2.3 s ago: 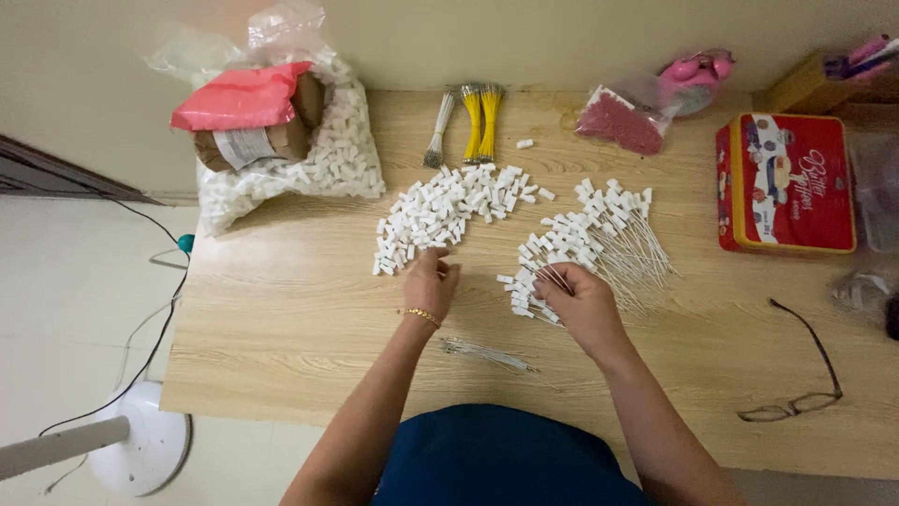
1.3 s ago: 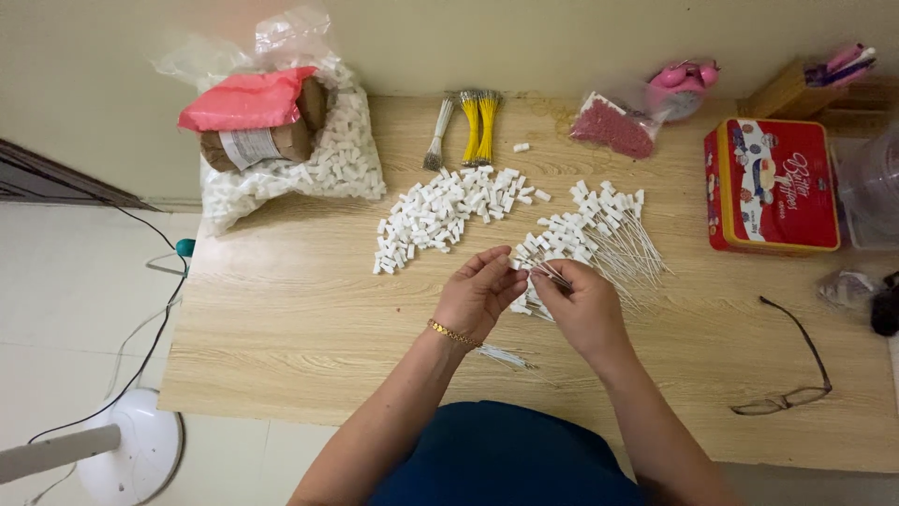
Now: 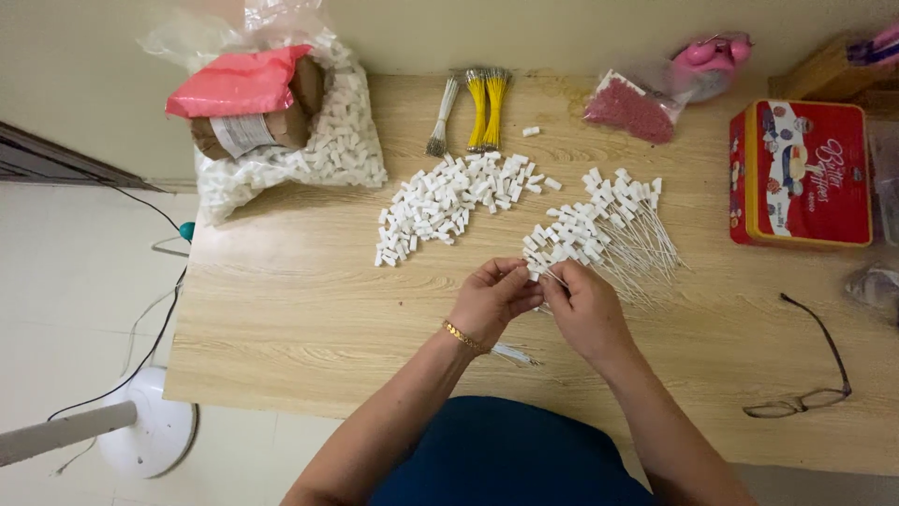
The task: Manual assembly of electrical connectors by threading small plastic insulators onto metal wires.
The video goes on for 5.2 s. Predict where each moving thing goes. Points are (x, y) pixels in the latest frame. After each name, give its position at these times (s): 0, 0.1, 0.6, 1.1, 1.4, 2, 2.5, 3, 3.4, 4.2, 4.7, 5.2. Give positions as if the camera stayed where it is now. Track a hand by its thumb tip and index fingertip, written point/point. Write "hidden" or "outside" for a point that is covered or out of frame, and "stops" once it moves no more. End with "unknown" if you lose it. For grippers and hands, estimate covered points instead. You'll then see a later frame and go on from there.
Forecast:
small bunch of white wires: (556, 280) (556, 281) (575, 279) (579, 260) (578, 258) (584, 261) (576, 266) (573, 269) (567, 271) (566, 282) (585, 269) (578, 268)
white plastic connector: (535, 274) (533, 275) (561, 269) hidden hidden hidden hidden hidden hidden hidden hidden hidden
white plastic connector: hidden hidden hidden (511, 247) (535, 250) (538, 258) (527, 256) (524, 256) (529, 264) (551, 269) hidden hidden
left hand: (522, 270)/(522, 264) (523, 273)/(521, 267) (444, 257)/(451, 248) (500, 242)/(503, 230) (526, 248)/(526, 237) (527, 254)/(528, 257) (510, 246)/(515, 237) (505, 243)/(515, 247) (513, 245)/(516, 258) (497, 252)/(485, 238) (452, 256)/(447, 250) (522, 246)/(520, 229)
right hand: (546, 283)/(546, 290) (545, 282)/(544, 289) (567, 288)/(564, 287) (565, 261)/(561, 255) (557, 269)/(557, 260) (557, 265)/(557, 256) (560, 269)/(558, 276) (551, 273)/(555, 272) (551, 276)/(551, 273) (558, 287)/(556, 285) (572, 276)/(569, 261) (563, 270)/(559, 264)

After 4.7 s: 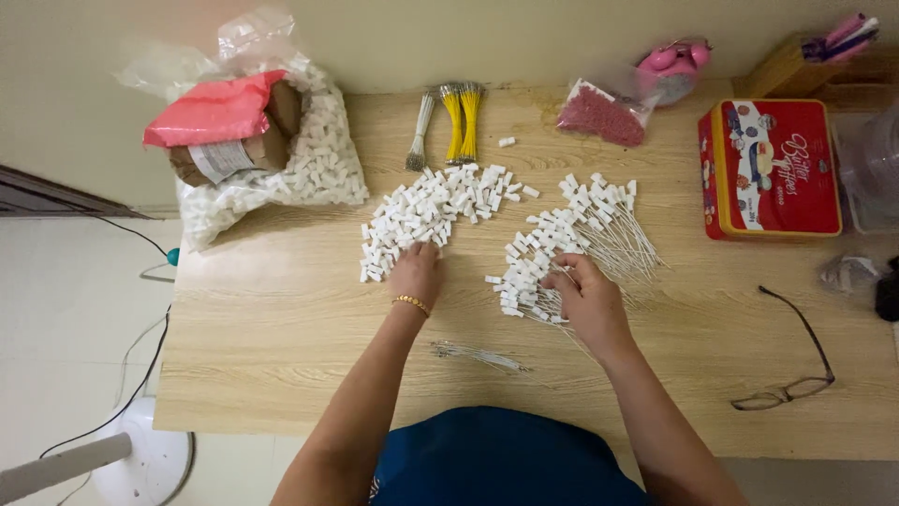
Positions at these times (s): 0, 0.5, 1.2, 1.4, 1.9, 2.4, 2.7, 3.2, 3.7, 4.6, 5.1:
small bunch of white wires: (566, 271) (557, 271) (545, 273) (548, 269) (543, 278) (564, 272) (547, 270) (541, 269) (549, 276) (539, 280) (540, 280)
white plastic connector: hidden (503, 247) (510, 257) (515, 254) (526, 275) hidden hidden hidden hidden hidden hidden
white plastic connector: hidden hidden hidden hidden hidden hidden hidden (508, 264) (509, 270) (515, 276) (522, 276)
left hand: (439, 263)/(434, 257) (503, 251)/(501, 235) (516, 258)/(507, 246) (515, 256)/(507, 246) (521, 274)/(511, 266) (435, 248)/(429, 239) (434, 250)/(431, 242) (500, 268)/(503, 254) (499, 269)/(507, 257) (504, 275)/(512, 263) (511, 276)/(517, 266)
right hand: (554, 279)/(551, 263) (543, 273)/(539, 267) (537, 277)/(538, 273) (536, 279)/(537, 275) (537, 286)/(537, 285) (561, 280)/(565, 261) (539, 278)/(538, 274) (533, 280)/(527, 273) (536, 280)/(533, 275) (537, 285)/(532, 288) (531, 287)/(531, 285)

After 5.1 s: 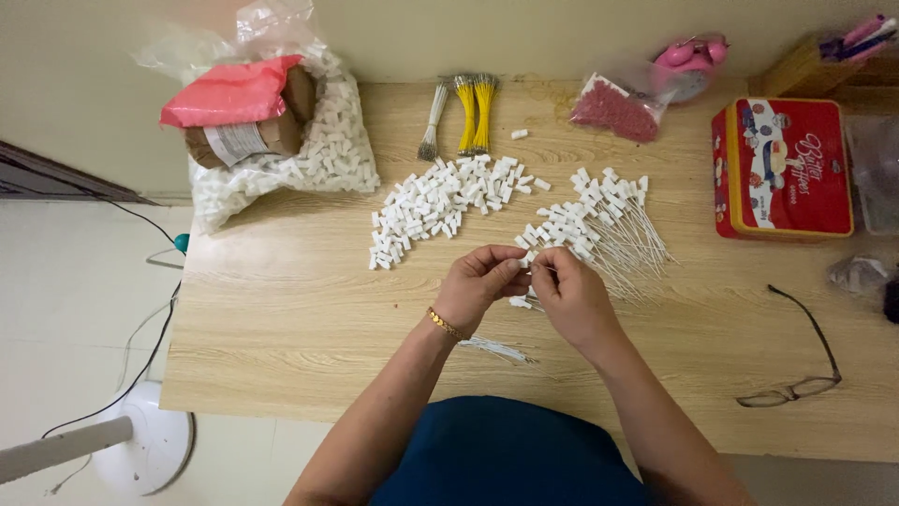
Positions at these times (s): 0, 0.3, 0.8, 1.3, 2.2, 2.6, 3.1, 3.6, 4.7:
bundle of white metal-tipped wires: (490, 347) (490, 347) (490, 347) (490, 347) (464, 324) (470, 309) (475, 289) (473, 305) (463, 303)
white plastic connector: (525, 261) (531, 267) (510, 294) (494, 315) hidden hidden hidden hidden hidden
white plastic connector: hidden hidden hidden hidden (429, 281) (426, 296) (426, 288) hidden (472, 249)
left hand: (514, 262)/(520, 252) (519, 270)/(524, 260) (449, 241)/(438, 230) (440, 260)/(436, 241) (423, 281)/(418, 278) (421, 293)/(420, 287) (414, 282)/(418, 274) (469, 268)/(473, 259) (465, 240)/(471, 232)
right hand: (534, 272)/(534, 270) (539, 277)/(539, 278) (518, 311)/(519, 307) (507, 316)/(508, 310) (488, 328)/(488, 320) (486, 327)/(496, 330) (511, 307)/(510, 320) (495, 315)/(498, 323) (500, 303)/(493, 308)

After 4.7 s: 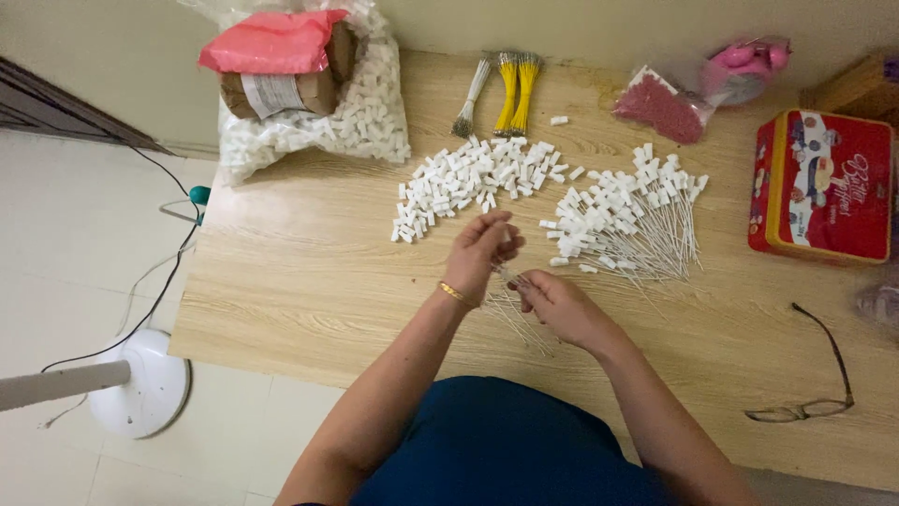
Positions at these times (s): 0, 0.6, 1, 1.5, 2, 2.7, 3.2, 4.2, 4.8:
bundle of white metal-tipped wires: (520, 282) (524, 277) (564, 254) (570, 251) (566, 248) (581, 248) (580, 250) (564, 257) (595, 256)
white plastic connector: (506, 232) (516, 244) (523, 252) (538, 256) (538, 255) (534, 234) (534, 235) (535, 249) (582, 264)
left hand: (499, 222)/(505, 214) (523, 235)/(529, 225) (516, 242)/(516, 233) (534, 243)/(533, 237) (534, 241)/(536, 245) (520, 226)/(526, 219) (516, 220)/(527, 235) (527, 227)/(518, 248) (501, 220)/(482, 221)
right hand: (529, 290)/(520, 295) (521, 290)/(517, 294) (545, 261)/(546, 259) (549, 262)/(552, 259) (560, 240)/(551, 255) (558, 250)/(561, 245) (559, 249)/(568, 248) (554, 261)/(559, 258) (587, 264)/(586, 261)

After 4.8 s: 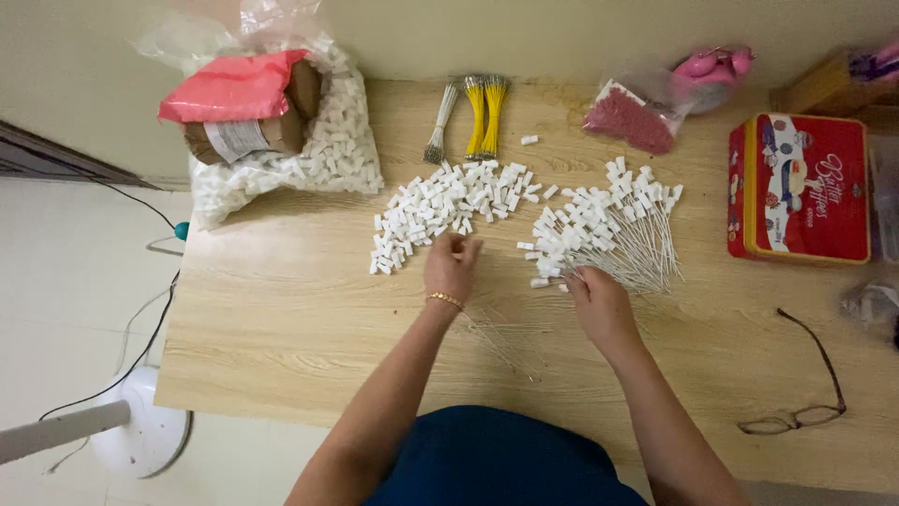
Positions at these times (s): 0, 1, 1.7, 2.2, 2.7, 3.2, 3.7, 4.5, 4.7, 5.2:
bundle of white metal-tipped wires: (577, 277) (554, 276) (556, 275) (558, 275) (558, 280) (559, 286) (563, 285) (553, 286) (551, 294) (568, 281)
white plastic connector: hidden hidden hidden hidden hidden (510, 261) (512, 264) (525, 275) (526, 283) (542, 281)
left hand: (482, 244)/(464, 245) (516, 257)/(516, 259) (511, 260)/(519, 266) (516, 265)/(522, 275) (513, 266)/(520, 269) (492, 247)/(496, 236) (493, 254)/(498, 238) (508, 268)/(513, 252) (510, 275)/(515, 260) (462, 237)/(478, 223)
right hand: (569, 287)/(569, 283) (535, 281)/(533, 276) (543, 271)/(538, 282) (544, 274)/(542, 279) (533, 279)/(538, 291) (529, 296)/(532, 291) (535, 289)/(541, 286) (538, 292)/(541, 288) (539, 296)/(544, 296) (561, 287)/(561, 285)

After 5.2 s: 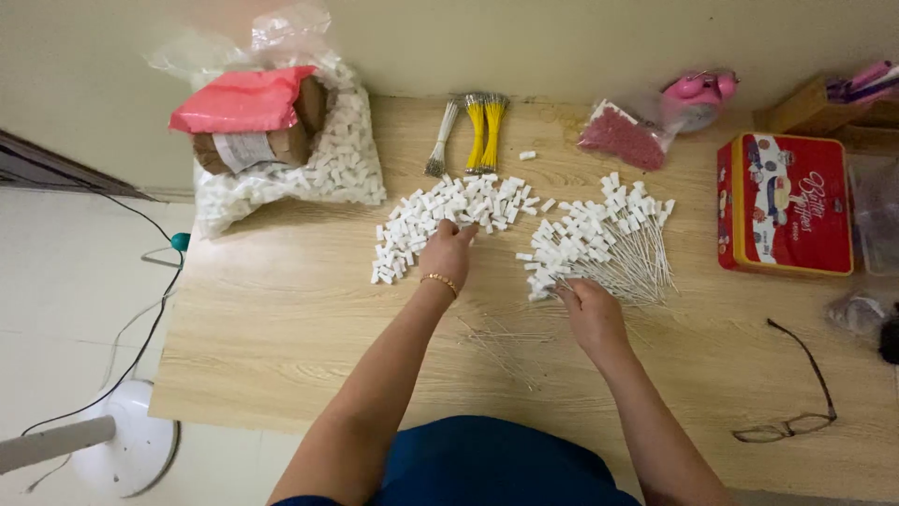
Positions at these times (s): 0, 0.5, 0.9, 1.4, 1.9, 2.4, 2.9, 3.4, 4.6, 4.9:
bundle of white metal-tipped wires: (567, 288) (576, 272) (569, 281) (574, 288) (567, 289) (563, 283) (576, 287) (573, 281) (573, 293) (577, 295)
white plastic connector: hidden hidden (529, 271) (525, 272) (527, 274) (541, 278) (559, 286) hidden hidden hidden
left hand: (463, 246)/(479, 233) (498, 258)/(498, 247) (523, 268)/(529, 259) (513, 269)/(519, 260) (514, 268)/(521, 263) (528, 275)/(530, 270) (461, 253)/(453, 246) (465, 264)/(465, 256) (523, 287)/(521, 276) (514, 280)/(510, 266)

